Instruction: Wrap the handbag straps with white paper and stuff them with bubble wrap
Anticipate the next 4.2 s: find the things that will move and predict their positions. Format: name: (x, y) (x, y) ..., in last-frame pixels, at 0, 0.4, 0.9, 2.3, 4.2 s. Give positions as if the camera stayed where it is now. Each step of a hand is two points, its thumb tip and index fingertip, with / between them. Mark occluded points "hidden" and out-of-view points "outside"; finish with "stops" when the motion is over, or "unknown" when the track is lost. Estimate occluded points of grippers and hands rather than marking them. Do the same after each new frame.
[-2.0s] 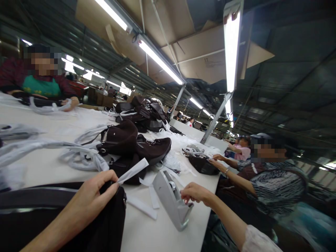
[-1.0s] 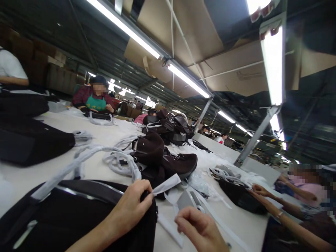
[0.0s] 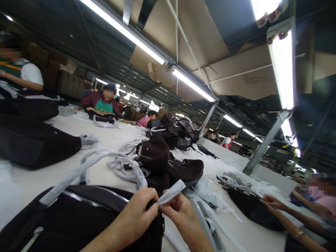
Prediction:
black handbag: (87, 218) (87, 217) (84, 216) (93, 215) (94, 217)
white paper strip: (172, 193) (172, 191) (174, 199) (177, 203) (173, 200)
left hand: (155, 204)/(157, 210) (155, 204)/(157, 209) (159, 203)/(159, 208) (155, 195)/(156, 198) (152, 197)/(156, 202)
right hand: (159, 205)/(162, 198) (161, 202)/(166, 202) (162, 206)/(160, 201) (164, 206)/(160, 205) (164, 213)/(158, 208)

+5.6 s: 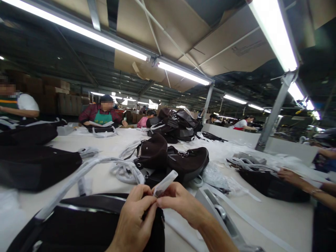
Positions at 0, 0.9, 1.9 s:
white paper strip: (165, 183) (165, 181) (167, 212)
left hand: (154, 201)/(161, 208) (156, 193)/(159, 193) (152, 198)/(158, 201)
right hand: (159, 205)/(153, 199) (155, 201)/(156, 194) (150, 193)/(159, 185)

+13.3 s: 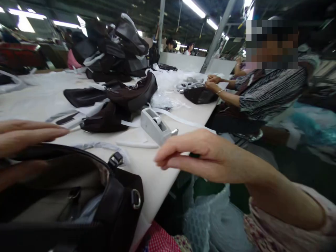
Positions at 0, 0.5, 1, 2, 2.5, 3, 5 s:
bubble wrap sheet: (210, 220) (210, 220) (215, 176) (161, 150) (166, 149) (178, 146) hidden
right hand: (168, 163)/(158, 166) (216, 217)/(206, 213) (226, 146)/(233, 153) (233, 162)/(230, 161) (252, 172)/(231, 164) (263, 153)/(265, 162) unknown

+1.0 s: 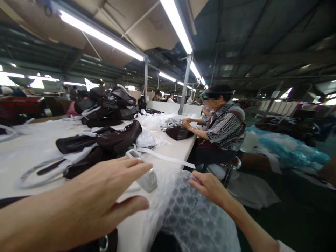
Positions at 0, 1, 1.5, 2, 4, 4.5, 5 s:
bubble wrap sheet: (186, 213) (127, 189) (134, 188) (138, 185) hidden (115, 129) (70, 141)
right hand: (190, 181)/(197, 187) (175, 192)/(178, 193) (187, 199)/(185, 196) (184, 184)/(183, 189) unknown

